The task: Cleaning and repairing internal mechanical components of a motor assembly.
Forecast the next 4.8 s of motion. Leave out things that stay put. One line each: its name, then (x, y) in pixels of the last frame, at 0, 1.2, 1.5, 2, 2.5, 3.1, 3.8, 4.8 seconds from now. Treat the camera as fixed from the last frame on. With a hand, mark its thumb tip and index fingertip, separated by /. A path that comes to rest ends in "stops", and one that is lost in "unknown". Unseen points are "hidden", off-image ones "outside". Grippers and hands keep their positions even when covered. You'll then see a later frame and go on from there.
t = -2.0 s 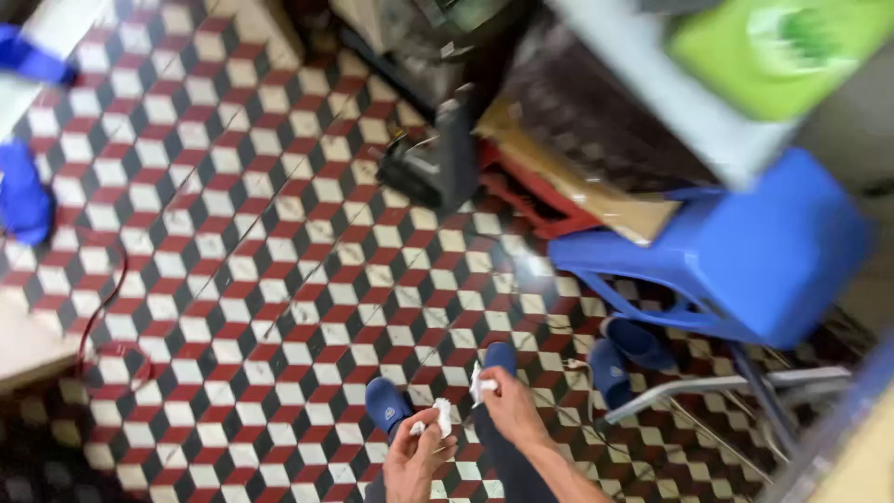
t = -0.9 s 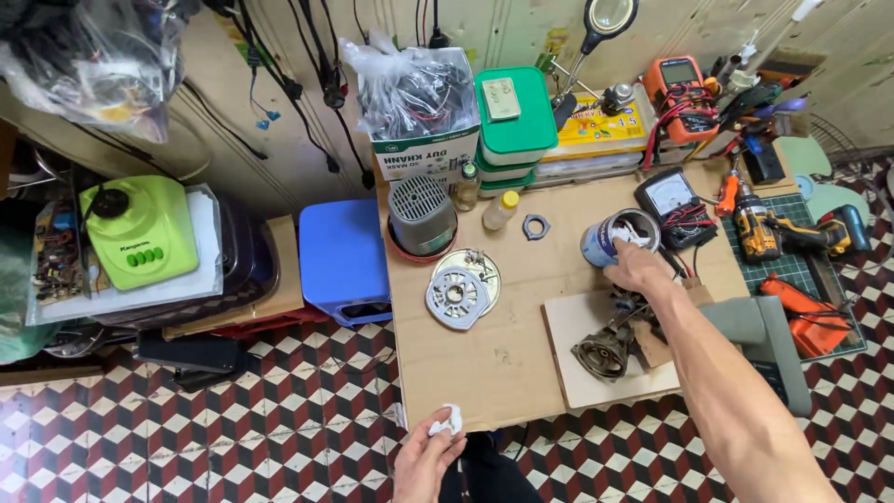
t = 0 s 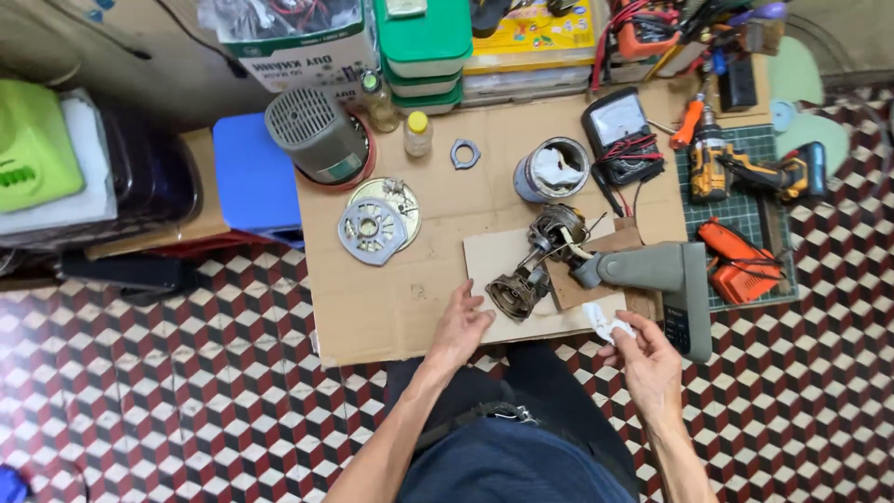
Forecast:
round metal motor housing: (514, 295) (523, 319) (540, 320) (565, 306) (561, 311) (563, 289) (547, 305) (538, 292)
white cleaning tissue: (606, 324) (566, 303) (568, 290) (629, 269) (587, 285) (557, 309) (578, 323) (605, 304)
left hand: (491, 318)/(469, 284) (520, 357)/(503, 294) (545, 355)/(521, 289) (559, 326)/(538, 295) (554, 322)/(543, 289) (534, 304)/(556, 304) (513, 303)/(572, 315) (525, 304)/(524, 291)
right hand: (614, 332)/(609, 318) (563, 305)/(560, 294) (578, 291)/(569, 286) (642, 281)/(637, 265) (603, 314)/(599, 293) (572, 344)/(564, 315) (580, 364)/(578, 332) (618, 326)/(612, 314)

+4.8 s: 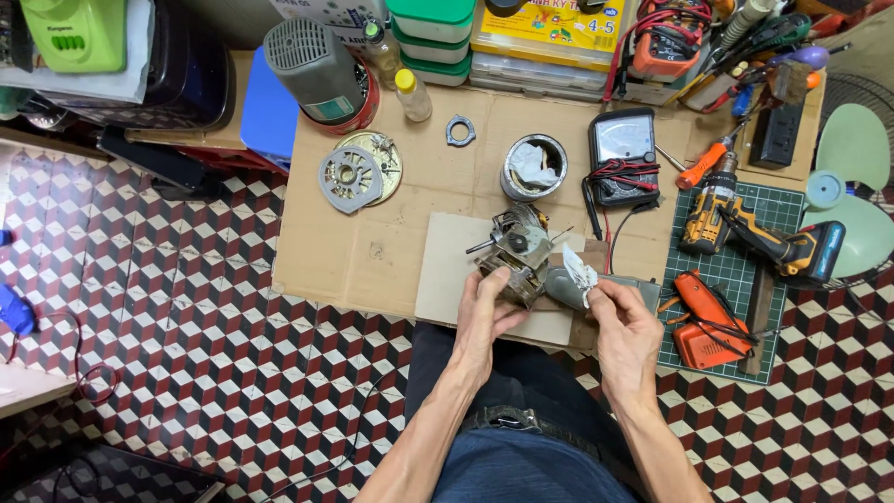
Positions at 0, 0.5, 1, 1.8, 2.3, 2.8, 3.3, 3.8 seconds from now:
round metal motor housing: (514, 265) (525, 270) (528, 264) (500, 246) (512, 246) (512, 248) stops
white cleaning tissue: (580, 274) hidden hidden (585, 271) (555, 258) (545, 249) (518, 253) (526, 280)
left hand: (498, 273)/(501, 267) (480, 262)/(495, 248) (483, 254)/(508, 258) (476, 217)/(512, 225) (490, 209)/(526, 224) (500, 209)/(500, 221) (511, 220)/(495, 226) (514, 224)/(499, 230)
right hand: (593, 294)/(587, 283) (564, 263)/(554, 261) (561, 268)/(548, 267) (592, 277)/(595, 264) (558, 266)/(567, 254) (548, 259)/(556, 245) (531, 284)/(525, 248) (529, 291)/(524, 283)

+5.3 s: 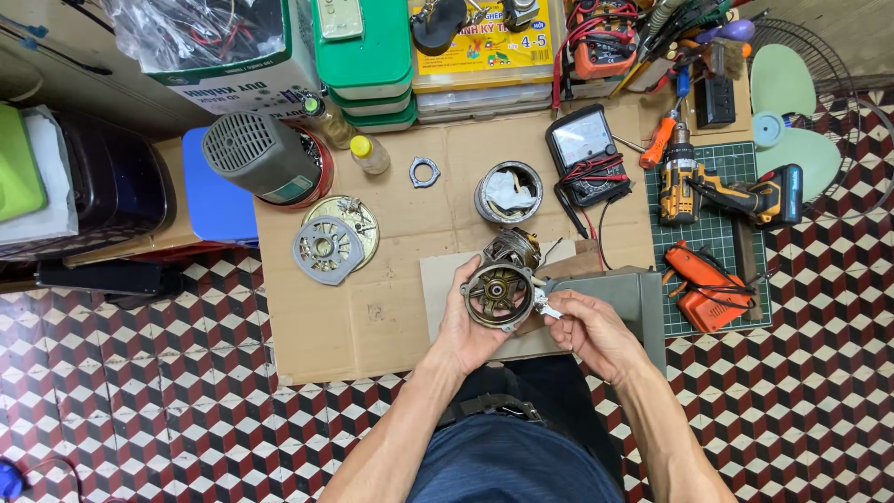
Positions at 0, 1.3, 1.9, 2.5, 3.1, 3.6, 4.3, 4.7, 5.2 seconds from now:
round metal motor housing: (499, 295) (488, 287) (504, 291) (510, 291) (515, 297) (518, 304) (516, 288) stops
white cleaning tissue: (545, 305) (543, 296) (549, 301) (514, 303) (523, 308) (521, 333) (541, 294) (531, 293) (528, 299)
left hand: (473, 258)/(510, 268) (460, 256)/(493, 262) (480, 255)/(506, 261) (490, 251)/(512, 262) (509, 261)/(508, 273) (513, 275)/(508, 281) (511, 257)/(489, 270) (511, 258)/(512, 263) (518, 256)/(495, 266)
right hand: (556, 302)/(552, 303) (590, 301)/(583, 289) (567, 287)/(552, 289) (531, 323)/(524, 301) (551, 327)/(528, 291) (534, 349)/(521, 316) (555, 315)/(543, 290) (553, 318)/(537, 291) (547, 322)/(531, 295)

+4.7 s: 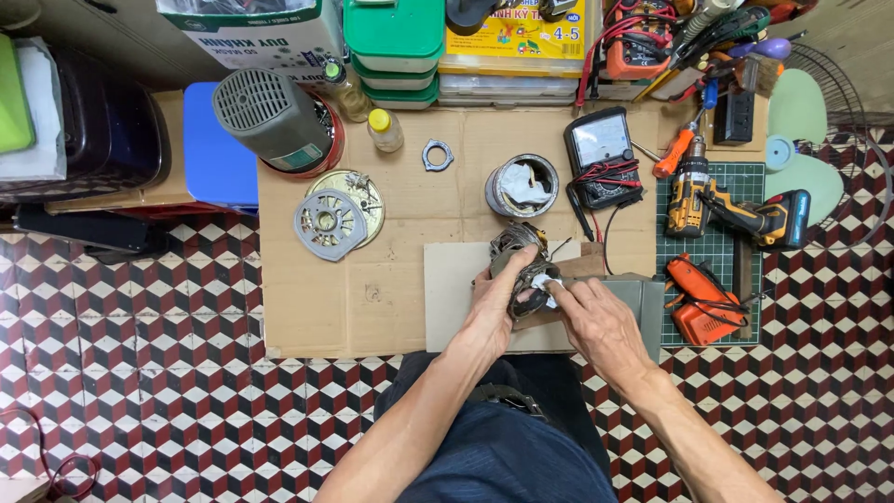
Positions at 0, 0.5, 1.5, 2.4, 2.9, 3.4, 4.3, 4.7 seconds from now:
round metal motor housing: (528, 281) (532, 277) (541, 270) (539, 270) (521, 267) (509, 266) (533, 278) (539, 285)
white cleaning tissue: (545, 288) (540, 293) (548, 306) (540, 306) (573, 289) (580, 282) (555, 301) (539, 314)
left hand: (529, 250)/(526, 255) (537, 249)/(507, 256) (555, 249)/(514, 245) (541, 250)/(516, 241) (493, 236)/(532, 241) (484, 242)/(529, 243) (512, 258)/(537, 265) (536, 267)/(530, 254)
right hand: (565, 315)/(551, 286) (557, 319)/(545, 289) (550, 317)/(547, 299) (541, 305)/(528, 306) (586, 296)/(567, 277) (586, 294)/(569, 270) (551, 304)/(548, 291) (530, 311)/(533, 312)

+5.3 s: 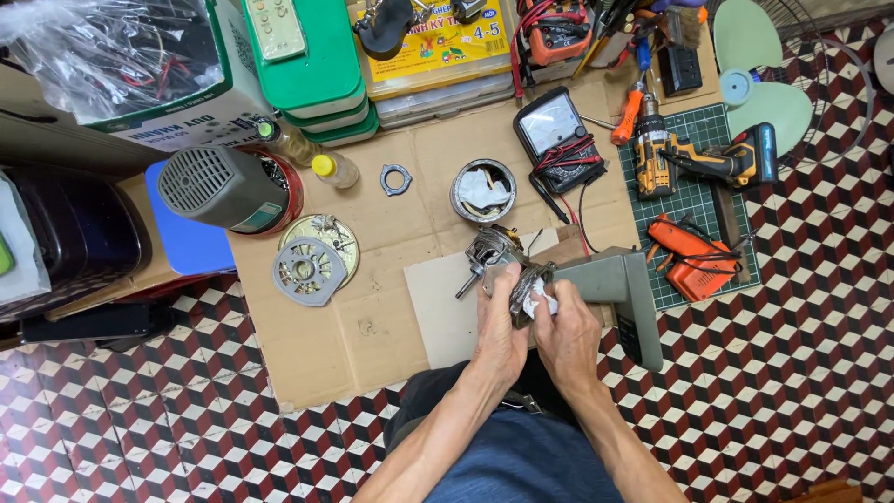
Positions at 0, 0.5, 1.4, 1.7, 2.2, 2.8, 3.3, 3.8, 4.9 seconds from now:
round metal motor housing: (521, 291) (494, 280) (499, 279) (502, 278) (505, 281) (509, 282) (494, 279) (492, 279) (500, 275)
white cleaning tissue: (539, 298) (567, 288) (514, 301) (517, 296) (535, 280) (531, 289) (542, 294) (513, 294) hidden
left hand: (509, 268)/(503, 263) (457, 258)/(493, 258) (489, 262)/(478, 256) (494, 263)/(472, 259) (499, 259)/(480, 260) (495, 258)/(479, 270) (461, 250)/(494, 255) (465, 256)/(492, 255) (488, 257)/(481, 253)
right hand: (538, 298)/(548, 299) (565, 291)/(571, 279) (503, 301)/(513, 324) (511, 297)/(517, 307) (528, 277)/(547, 279) (525, 286)/(540, 290) (553, 300)/(559, 290) (529, 299)/(534, 289) (507, 298)/(505, 292)

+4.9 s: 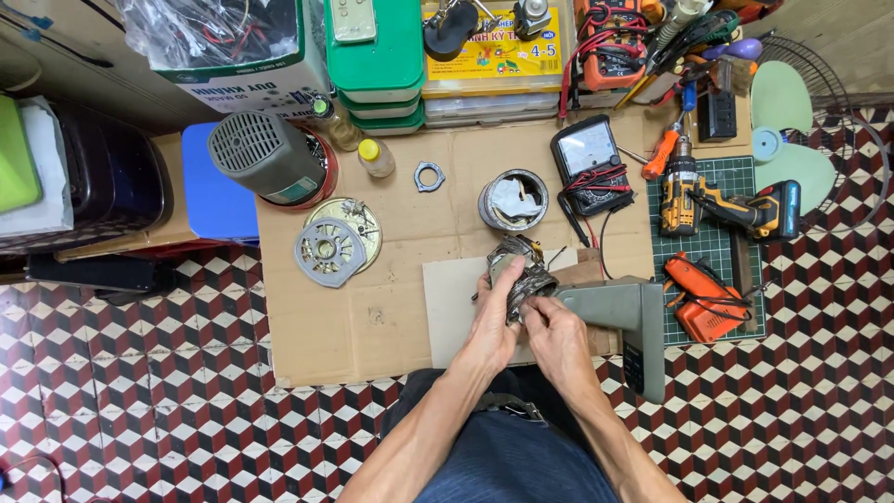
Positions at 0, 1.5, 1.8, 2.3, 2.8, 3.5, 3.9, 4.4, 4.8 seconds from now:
round metal motor housing: (522, 284) (506, 286) (505, 286) (498, 291) (495, 288) (504, 280) (494, 298) (499, 291) (541, 265)
white cleaning tissue: hidden (596, 288) (599, 288) (603, 269) (532, 194) (551, 195) stops
green-handled pliers: hidden hidden hidden hidden hidden (739, 10) (711, 23) (844, 11) (792, 331)
left hand: (517, 263)/(504, 260) (476, 258)/(506, 265) (473, 258)/(504, 266) (465, 264)/(502, 271) (462, 260)/(499, 268) (468, 257)/(503, 258) (452, 278)/(493, 272) (461, 270)/(498, 267) (510, 242)/(537, 245)
right hand: (526, 307)/(524, 301) (597, 293)/(593, 300) (603, 292)/(595, 300) (603, 279)/(601, 275) (536, 196)/(535, 197) (728, 99)/(724, 104) (716, 28)/(737, 8) (865, 26)/(888, 12) (764, 323)/(743, 294)

